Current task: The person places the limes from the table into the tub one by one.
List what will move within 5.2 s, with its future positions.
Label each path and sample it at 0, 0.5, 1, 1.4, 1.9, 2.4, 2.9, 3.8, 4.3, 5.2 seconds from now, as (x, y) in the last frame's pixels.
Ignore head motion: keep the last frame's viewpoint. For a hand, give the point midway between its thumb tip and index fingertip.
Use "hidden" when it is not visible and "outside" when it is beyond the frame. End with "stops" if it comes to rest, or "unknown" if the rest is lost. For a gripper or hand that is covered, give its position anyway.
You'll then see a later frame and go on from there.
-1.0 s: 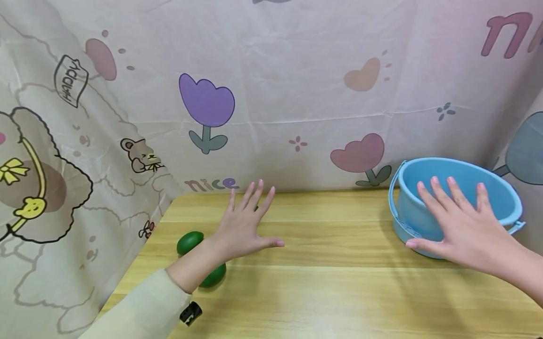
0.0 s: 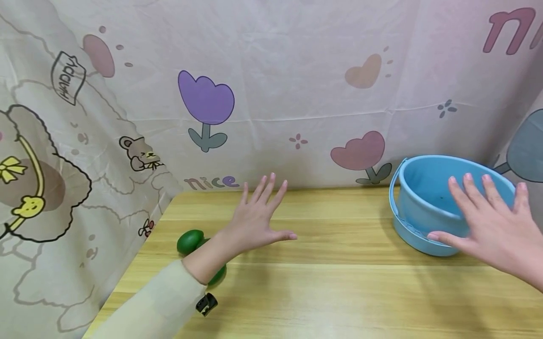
right hand: (439, 208) (448, 209) (456, 211) (466, 213) (473, 214) (479, 214) (486, 217) (486, 226) (487, 226) (484, 221)

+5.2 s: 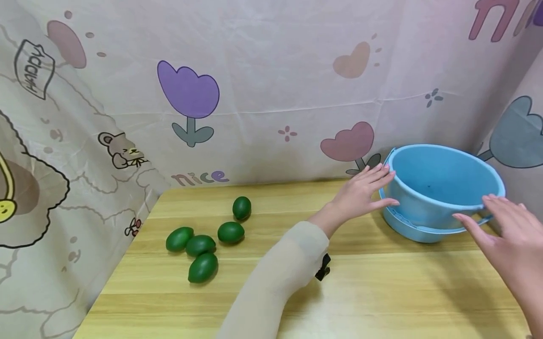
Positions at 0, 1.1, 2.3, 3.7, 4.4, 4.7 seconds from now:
light blue plastic bucket: (440, 192) (440, 193) (431, 193) (414, 195) (401, 197) (395, 198)
left hand: (393, 190) (401, 189) (394, 189) (379, 200) (370, 205) (364, 207)
right hand: (471, 210) (468, 211) (466, 212) (454, 213) (442, 213) (436, 214)

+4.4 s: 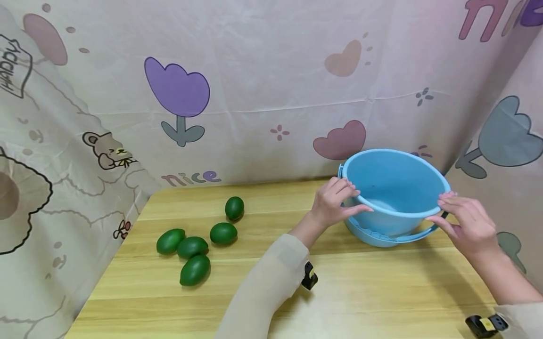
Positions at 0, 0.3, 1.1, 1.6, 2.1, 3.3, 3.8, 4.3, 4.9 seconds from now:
light blue plastic bucket: (394, 197) (388, 197) (374, 202) (363, 206) (355, 210) (337, 220) (327, 228) (320, 234) (315, 234)
left hand: (363, 204) (357, 207) (344, 213) (333, 220) (324, 226) (304, 244) (294, 257) (287, 262) (289, 266)
right hand: (434, 212) (428, 213) (414, 219) (404, 224) (396, 227) (377, 237) (369, 250) (362, 256) (359, 252)

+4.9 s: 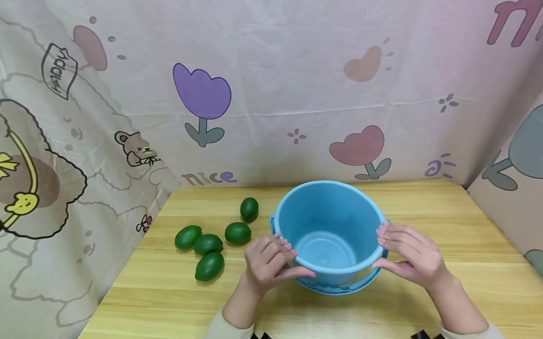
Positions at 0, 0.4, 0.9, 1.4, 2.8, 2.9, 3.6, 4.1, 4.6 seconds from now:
left hand: (301, 267) (301, 269) (301, 267) (298, 264) (247, 257) (243, 258) (219, 259) (211, 261) (208, 264)

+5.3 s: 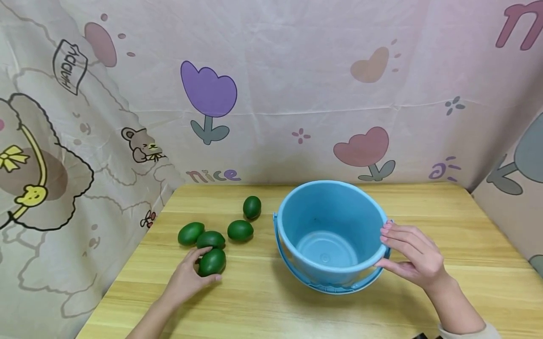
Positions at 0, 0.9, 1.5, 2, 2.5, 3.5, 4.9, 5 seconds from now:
green lime: (212, 263) (212, 261) (214, 263) (216, 265) (217, 262) (222, 254) (234, 245) (234, 243)
left hand: (210, 264) (210, 262) (213, 263) (216, 264) (216, 262) (222, 253) (234, 244) (234, 243)

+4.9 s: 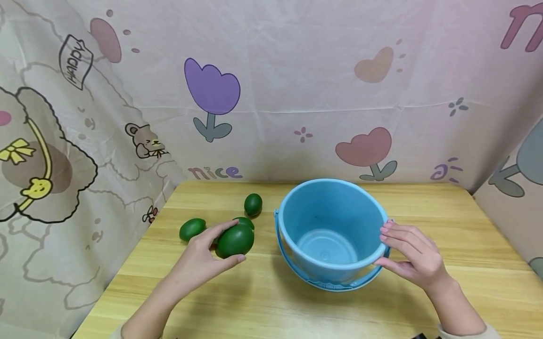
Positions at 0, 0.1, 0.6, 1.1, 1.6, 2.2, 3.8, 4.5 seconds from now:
green lime: (235, 241) (235, 239) (245, 231) (260, 227) (275, 223) (295, 222) (316, 228) (316, 228)
left hand: (235, 240) (235, 239) (246, 231) (261, 228) (278, 226) (298, 224) (315, 215) (296, 209)

